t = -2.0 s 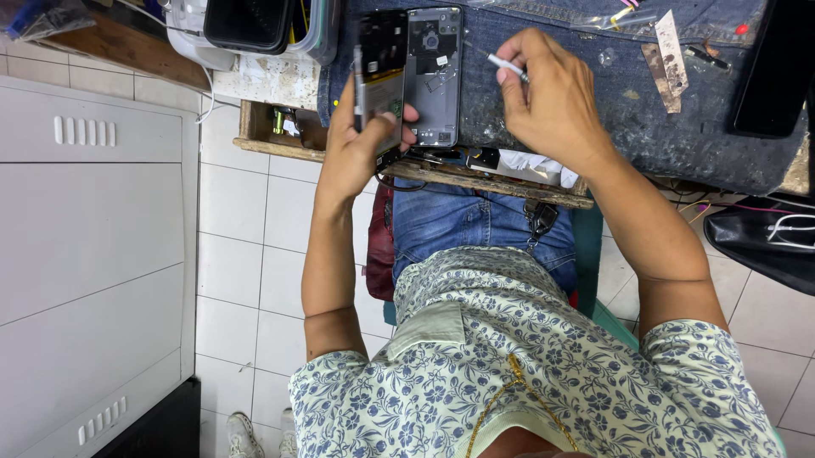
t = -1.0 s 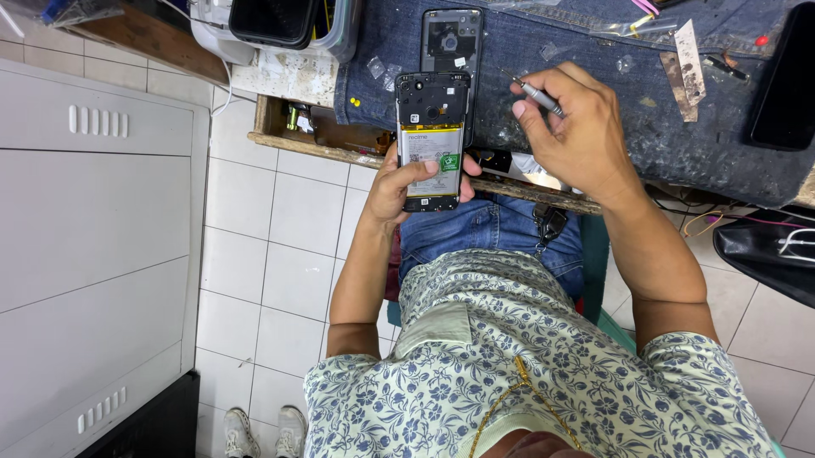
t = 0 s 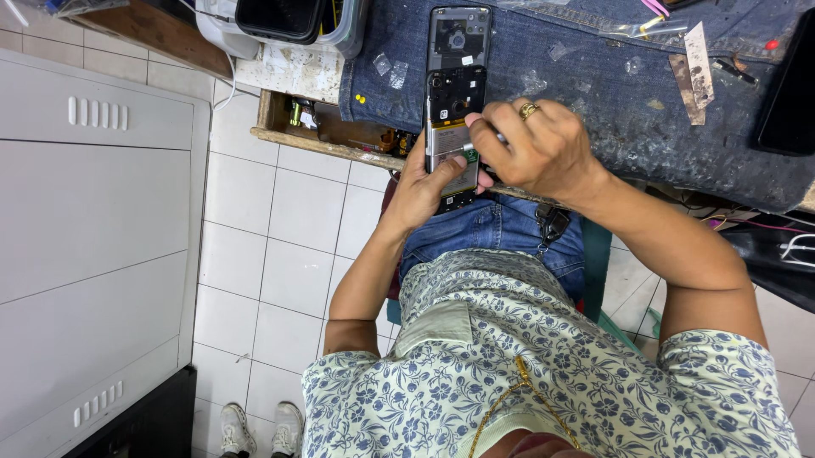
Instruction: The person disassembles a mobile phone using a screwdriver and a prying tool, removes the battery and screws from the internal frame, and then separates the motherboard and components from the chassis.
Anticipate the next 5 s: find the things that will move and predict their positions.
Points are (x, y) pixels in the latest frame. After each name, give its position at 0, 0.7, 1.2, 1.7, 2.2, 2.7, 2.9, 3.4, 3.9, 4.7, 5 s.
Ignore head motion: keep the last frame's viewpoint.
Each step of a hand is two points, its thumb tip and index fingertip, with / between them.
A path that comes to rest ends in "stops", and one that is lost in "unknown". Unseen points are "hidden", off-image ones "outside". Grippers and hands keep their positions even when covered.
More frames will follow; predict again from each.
opened phone chassis: (455, 137) (461, 145) (459, 146) (441, 148) (449, 125) (546, 109) (548, 109) (542, 98) (540, 96) (549, 108) (546, 109)
silver precision screwdriver with pink cap: (481, 142) (483, 134) (475, 139) (504, 52) (554, 46) (635, 120) (627, 131) (620, 133) (629, 123) (629, 103) (628, 106)
white phone battery with yellow edges: (452, 155) (460, 162) (459, 163) (443, 163) (449, 143) (539, 131) (542, 129) (537, 120) (535, 117) (542, 129) (539, 130)
black plastic motherboard cover: (456, 93) (460, 101) (456, 102) (476, 30) (484, 74) stops
left hand: (460, 161)/(465, 127) (467, 163)/(478, 131) (464, 163)/(479, 132) (441, 167)/(455, 136) (397, 107)/(478, 110) (504, 86)/(578, 103) (509, 84)/(578, 102) (501, 79)/(571, 96) (497, 75)/(572, 87) (511, 86)/(574, 100) (509, 88)/(571, 99)
right hand: (465, 145)/(483, 118) (480, 134)/(493, 110) (479, 146)/(496, 110) (497, 53)/(499, 29) (531, 55)/(533, 45) (602, 116)/(601, 107) (594, 124)/(595, 115) (587, 125)/(589, 117) (602, 115)/(605, 95) (607, 91)/(601, 79) (605, 97)/(599, 85)

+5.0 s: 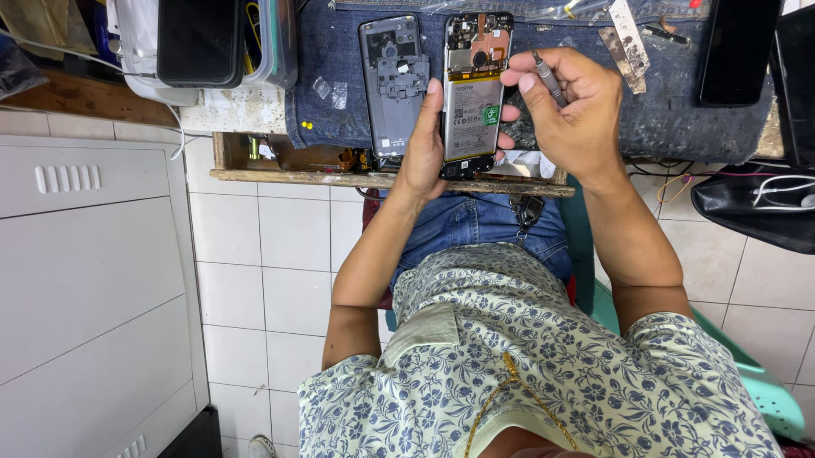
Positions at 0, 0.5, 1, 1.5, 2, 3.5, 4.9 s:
opened phone chassis: (474, 97) (486, 96) (487, 101) (477, 93) (474, 90) (495, 112) (426, 156)
silver precision screwdriver with pink cap: (549, 80) (555, 78) (559, 63) (526, 112) (519, 112) (522, 97) (542, 103)
white phone battery with yellow edges: (472, 118) (481, 116) (483, 121) (480, 113) (479, 111) (498, 107) (499, 67)
left hand: (432, 83)/(498, 82) (493, 129)/(499, 88) (490, 130)/(500, 91) (444, 95)/(496, 90) (438, 100)/(499, 95) (505, 70)/(522, 54) (389, 120)/(449, 92)
right hand: (525, 75)/(517, 64) (529, 69)/(523, 62) (533, 61)/(528, 61) (498, 117)/(513, 100) (499, 118)/(514, 111) (494, 109)/(498, 114) (539, 78)/(545, 71)

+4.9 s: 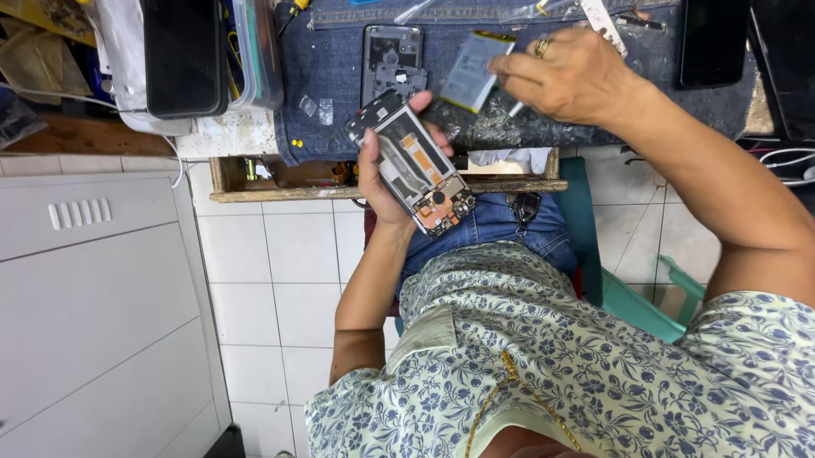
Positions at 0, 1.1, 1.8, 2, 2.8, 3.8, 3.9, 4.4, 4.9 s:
opened phone chassis: (410, 163) (488, 77) (458, 63) (413, 73) (250, 146) (443, 54) (444, 55) (405, 56) (292, 92)
silver precision screwdriver with pink cap: (522, 103) (587, 35) (558, 125) (542, 105) (413, 162) (551, 117) (550, 115) (496, 97) (405, 102)
gray phone back cover: (390, 87) (390, 87) (390, 87) (390, 87) (359, 100) (370, 88) stops
left hand: (371, 130)/(428, 99) (440, 70)/(519, 74) (415, 67)/(486, 41) (370, 86)/(434, 45) (226, 187)/(254, 119) (400, 59)/(470, 30) (402, 60)/(471, 31) (381, 92)/(404, 34) (271, 122)/(294, 67)
right hand: (518, 78)/(522, 71) (549, 35)/(551, 33) (547, 123)/(542, 106) (538, 111)/(543, 107) (391, 172)/(420, 155) (537, 114)/(542, 106) (537, 114)/(542, 105) (486, 110)/(513, 87) (395, 114)/(413, 102)

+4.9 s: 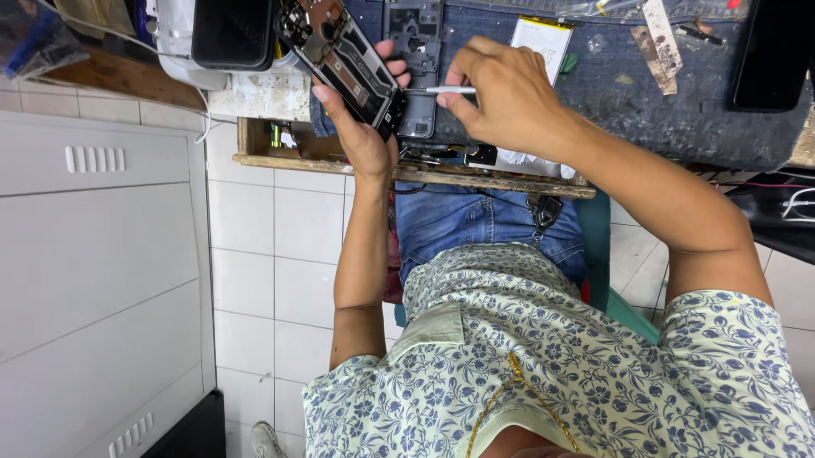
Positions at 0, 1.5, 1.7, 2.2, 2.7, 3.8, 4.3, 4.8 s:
opened phone chassis: (341, 64) (352, 58) (354, 56) (356, 51) (354, 52) (356, 42) (352, 44) (356, 37)
silver precision screwdriver with pink cap: (456, 89) (449, 99) (448, 98) (436, 96) (444, 94) (448, 89) (446, 93) (438, 90)
left hand: (317, 92)/(346, 38) (322, 83)/(345, 32) (321, 82)/(346, 31) (326, 79)/(348, 28) (324, 77)/(347, 27) (326, 68)/(346, 16) (320, 67)/(342, 15) (327, 62)/(349, 11)
right hand: (444, 100)/(464, 89) (445, 109)/(450, 93) (442, 108)/(449, 96) (432, 104)/(461, 86) (439, 103)/(447, 88) (443, 101)/(452, 86) (436, 104)/(451, 91) (437, 94)/(458, 72)

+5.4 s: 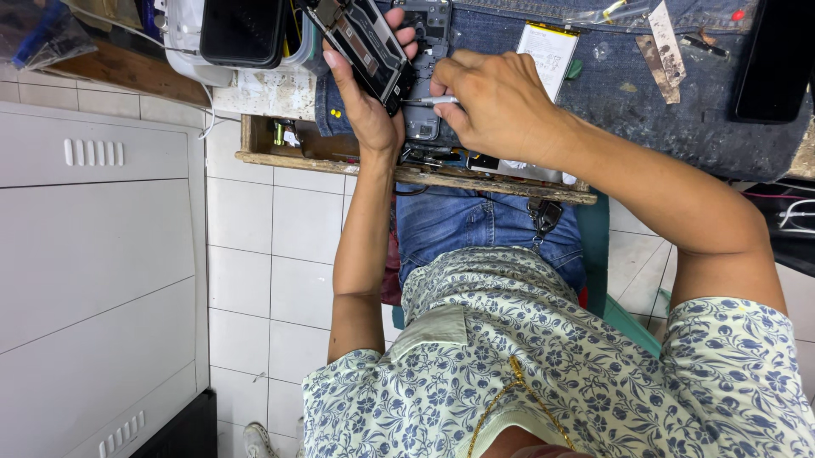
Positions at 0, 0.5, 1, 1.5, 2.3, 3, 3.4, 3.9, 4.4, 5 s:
opened phone chassis: (359, 41) (359, 40) (368, 39) (363, 35) (367, 37) (370, 36) (368, 33) (365, 31) (371, 29) (372, 34)
silver precision screwdriver with pink cap: (448, 99) (448, 98) (440, 92) (446, 97) (446, 103) (432, 103) (444, 100) (440, 94) (425, 92) (425, 94)
left hand: (325, 58)/(360, 10) (329, 55)/(370, 9) (334, 54)/(360, 7) (326, 48)/(359, 1) (331, 50)/(361, 5) (334, 51)/(361, 6) (335, 48)/(357, 4) (330, 48)/(359, 6) (341, 51)/(360, 1) (339, 49)/(360, 2)
right hand: (442, 108)/(448, 95) (441, 104)/(452, 96) (438, 95)/(463, 77) (445, 105)/(444, 91) (441, 111)/(444, 100) (426, 104)/(459, 99) (433, 110)/(448, 81) (431, 106)/(441, 89) (424, 101)/(451, 94) (428, 101)/(449, 77)

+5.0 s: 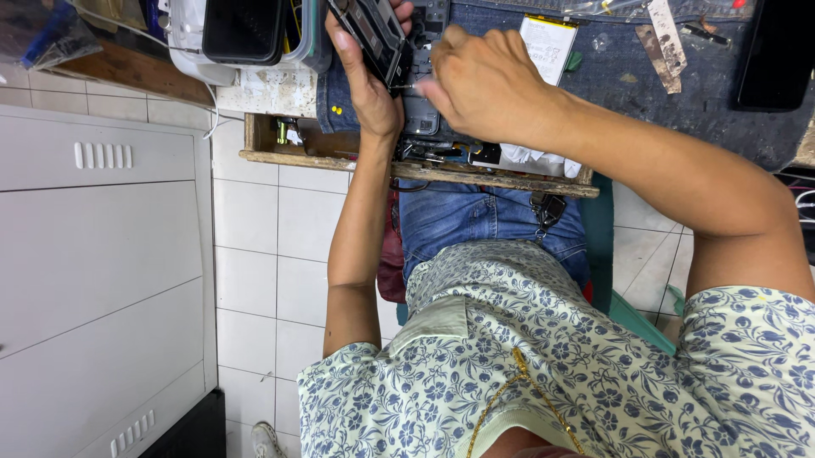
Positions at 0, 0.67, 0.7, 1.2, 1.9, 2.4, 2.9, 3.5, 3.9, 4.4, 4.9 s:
opened phone chassis: (369, 25) (363, 22) (363, 25) (356, 25) (355, 23) (355, 22) (337, 56) (297, 85) (325, 79) (408, 64) (420, 99)
silver precision screwdriver with pink cap: (423, 85) (443, 81) (442, 84) (443, 84) (444, 85) (445, 85) (459, 81) (508, 39) (554, 49) (618, 63) (618, 63)
left hand: (336, 40)/outside (326, 37)/outside (325, 37)/outside (309, 41)/outside (305, 41)/outside (309, 40)/outside (302, 74)/(358, 27) (250, 109)/(324, 62) (279, 99)/(352, 52) (355, 75)/(445, 53) (380, 110)/(443, 89)
right hand: (426, 91)/(447, 67) (434, 93)/(440, 77) (434, 93)/(440, 77) (436, 94)/(443, 79) (434, 96)/(439, 80) (434, 95)/(441, 77) (474, 87)/(455, 71) (428, 83)/(430, 69) (559, 62)/(538, 24) (455, 147)/(463, 119) (454, 174)/(462, 147)

